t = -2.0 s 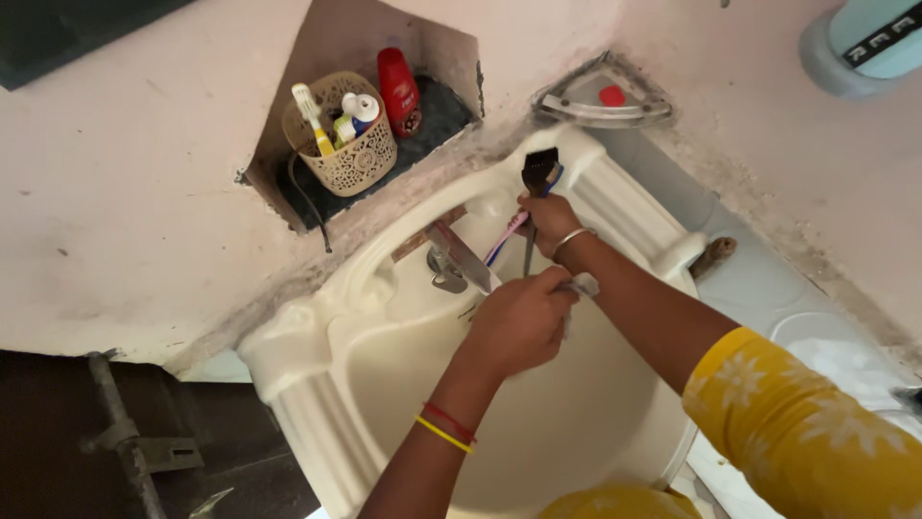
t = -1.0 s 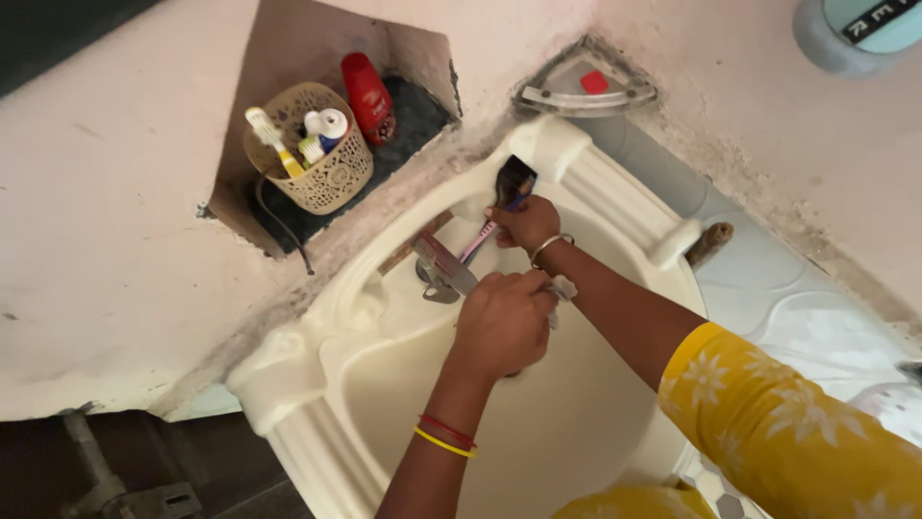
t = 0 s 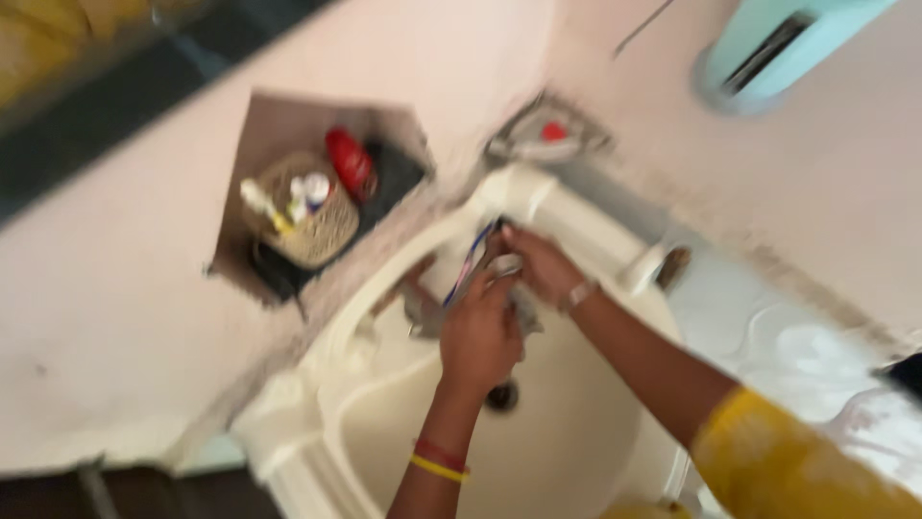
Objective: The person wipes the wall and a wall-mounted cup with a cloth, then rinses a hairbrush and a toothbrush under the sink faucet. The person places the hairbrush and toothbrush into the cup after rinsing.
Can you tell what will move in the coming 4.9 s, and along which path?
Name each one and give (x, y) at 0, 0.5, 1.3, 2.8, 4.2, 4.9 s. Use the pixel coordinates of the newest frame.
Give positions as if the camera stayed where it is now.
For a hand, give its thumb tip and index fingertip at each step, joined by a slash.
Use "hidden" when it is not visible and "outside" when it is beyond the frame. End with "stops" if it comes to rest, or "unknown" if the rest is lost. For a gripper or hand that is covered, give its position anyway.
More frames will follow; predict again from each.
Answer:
grey striped cloth: (519, 300) (783, 294) (834, 202) outside (912, 85) outside
left hand: (506, 317)/(507, 280) (685, 164)/(668, 73) (843, 30)/outside (906, 40)/outside (906, 30)/outside (904, 33)/outside
right hand: (506, 230)/(493, 240) (781, 159)/(802, 88) outside outside outside outside

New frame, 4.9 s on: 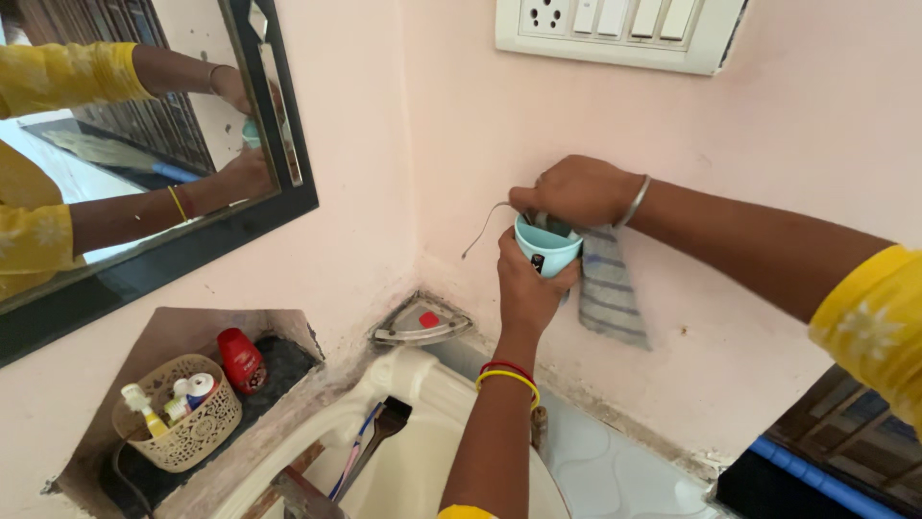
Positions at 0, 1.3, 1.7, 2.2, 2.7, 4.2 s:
grey striped cloth: (609, 288) (578, 354) (585, 360) (599, 354) (618, 331) (565, 253)
left hand: (580, 259)/(522, 225) (568, 293)/(520, 225) (563, 292)/(519, 223) (536, 289)/(482, 256) (593, 323)/(609, 303) (564, 277)/(519, 230)
right hand: (545, 213)/(534, 205) (593, 279)/(566, 274) (560, 289)/(549, 275) (627, 266)/(609, 228) (610, 320)/(636, 271) (575, 252)/(558, 264)

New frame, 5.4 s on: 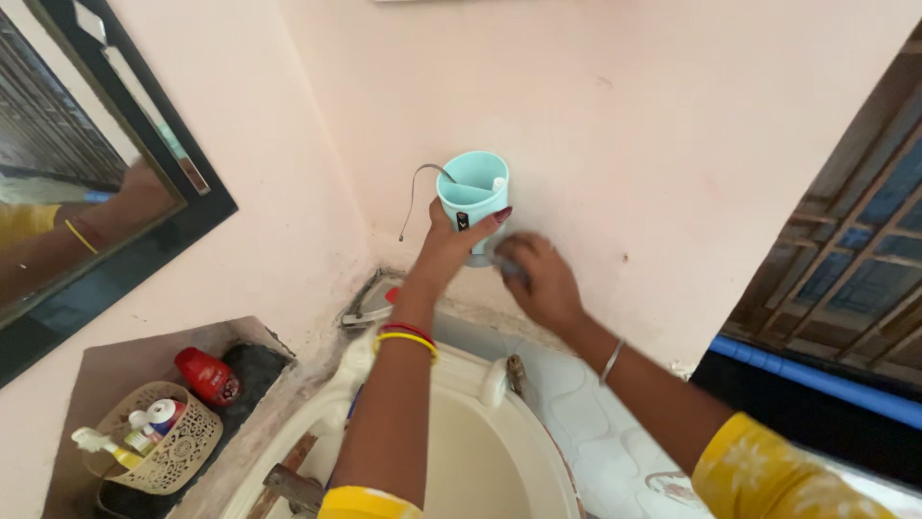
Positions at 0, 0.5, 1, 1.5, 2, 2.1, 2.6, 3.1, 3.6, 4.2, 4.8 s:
grey striped cloth: (509, 262) (493, 274) (488, 290) (494, 255) (517, 269) (513, 241) (510, 258) (491, 262) (485, 239) (466, 282) (476, 268)
left hand: (492, 220)/(457, 194) (503, 218)/(457, 202) (502, 219)/(459, 202) (498, 198)/(459, 192) (499, 190)/(458, 171) (497, 192)/(459, 171) (494, 190)/(458, 167) (493, 190)/(460, 170) (486, 193)/(452, 174) stops
right hand: (506, 275)/(500, 246) (492, 321)/(498, 268) (491, 305)/(516, 240) (484, 275)/(526, 194) (501, 268)/(524, 194) (504, 244)/(527, 166) (499, 262)/(521, 183) (483, 295)/(524, 210) (445, 311)/(497, 236) (442, 308)/(506, 233) (460, 306)/(509, 221)

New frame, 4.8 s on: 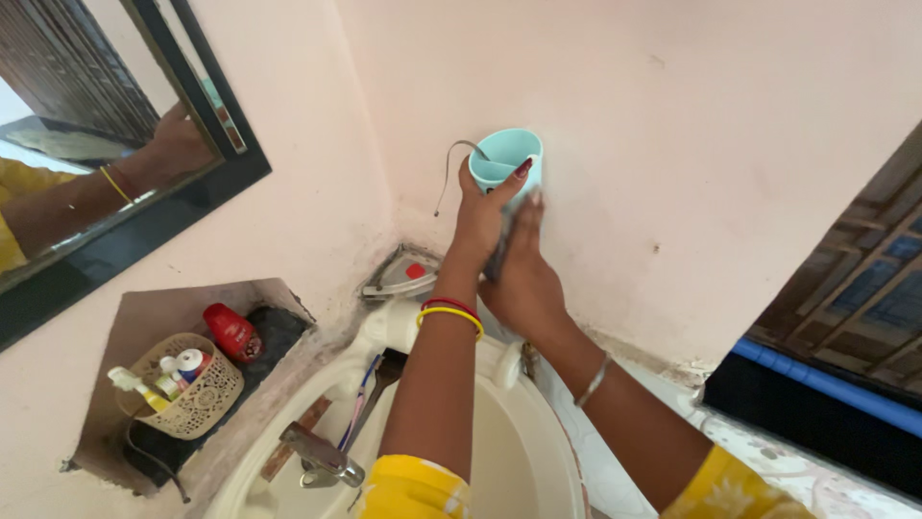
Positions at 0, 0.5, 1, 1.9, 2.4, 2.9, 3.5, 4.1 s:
grey striped cloth: (503, 245) (504, 264) (518, 256) (501, 384) (487, 244) (493, 265) (516, 232) (498, 281)
left hand: (521, 170)/(481, 152) (521, 172)/(481, 152) (522, 171)/(484, 151) (471, 307)/(480, 283) (463, 172)/(467, 166) (497, 228)/(472, 190) (530, 244)/(473, 197) (506, 262)/(479, 211)
right hand: (484, 282)/(541, 200) (488, 292)/(543, 209) (507, 266)/(544, 183) (481, 319)/(483, 273) (462, 173)/(469, 130) (460, 156)/(472, 147) (460, 159)/(473, 157) (463, 155)/(478, 156)

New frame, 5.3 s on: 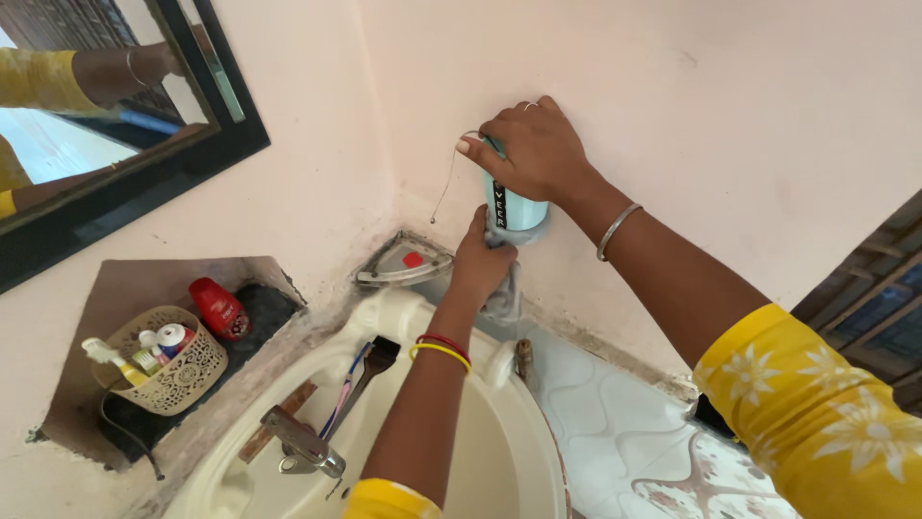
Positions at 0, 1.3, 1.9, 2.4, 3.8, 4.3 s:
grey striped cloth: (504, 288) (484, 227) (481, 303) (478, 364) hidden hidden
left hand: (511, 247)/(483, 196) (506, 263)/(487, 227) (533, 280)/(492, 223) (474, 309)/(448, 286) (338, 387)/(335, 375) (333, 382)/(337, 374)
right hand: (464, 146)/(483, 149) (464, 152)/(483, 149) (465, 155)/(485, 153) (468, 155)/(489, 125) (383, 402)/(363, 385) (373, 395)/(371, 389)

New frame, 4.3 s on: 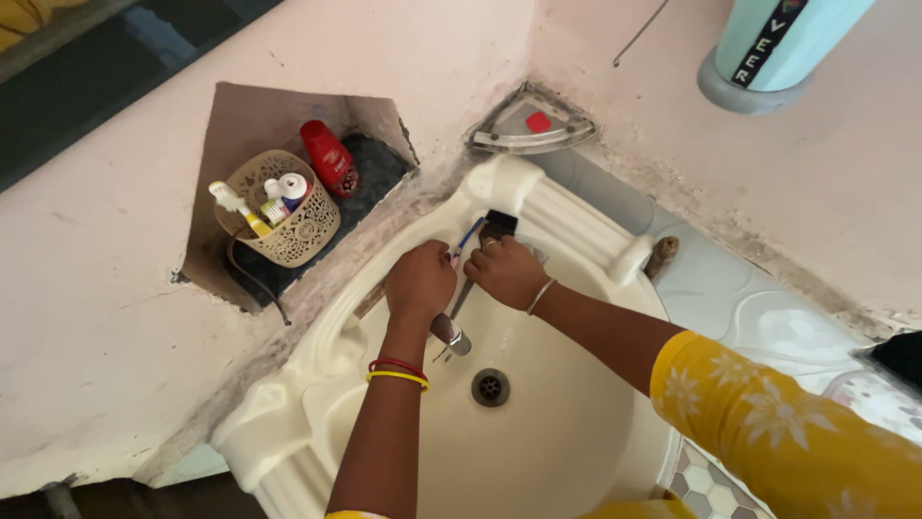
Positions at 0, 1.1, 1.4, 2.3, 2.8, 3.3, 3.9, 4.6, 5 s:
grey striped cloth: hidden hidden hidden (505, 297) (520, 320) (541, 324) (538, 332) (533, 277) (516, 333)
black hair dye brush: (486, 252) (507, 259) (508, 260) (477, 268) (478, 271) (480, 271) (481, 279) (482, 280) (473, 276)
left hand: (443, 258)/(445, 250) (478, 246)/(484, 244) (490, 244)/(493, 243) (467, 260)/(462, 248) (471, 258)/(463, 250) (469, 262)/(465, 254) (469, 267)/(468, 266) (464, 261)/(462, 262) (461, 261)/(460, 263)
right hand: (481, 276)/(479, 270) (525, 289)/(509, 276) (549, 306)/(524, 285) (498, 304)/(487, 285) (511, 322)/(502, 310) (512, 315)/(511, 290) (492, 320)/(492, 309) (515, 293)/(515, 271) (520, 335)/(504, 321)

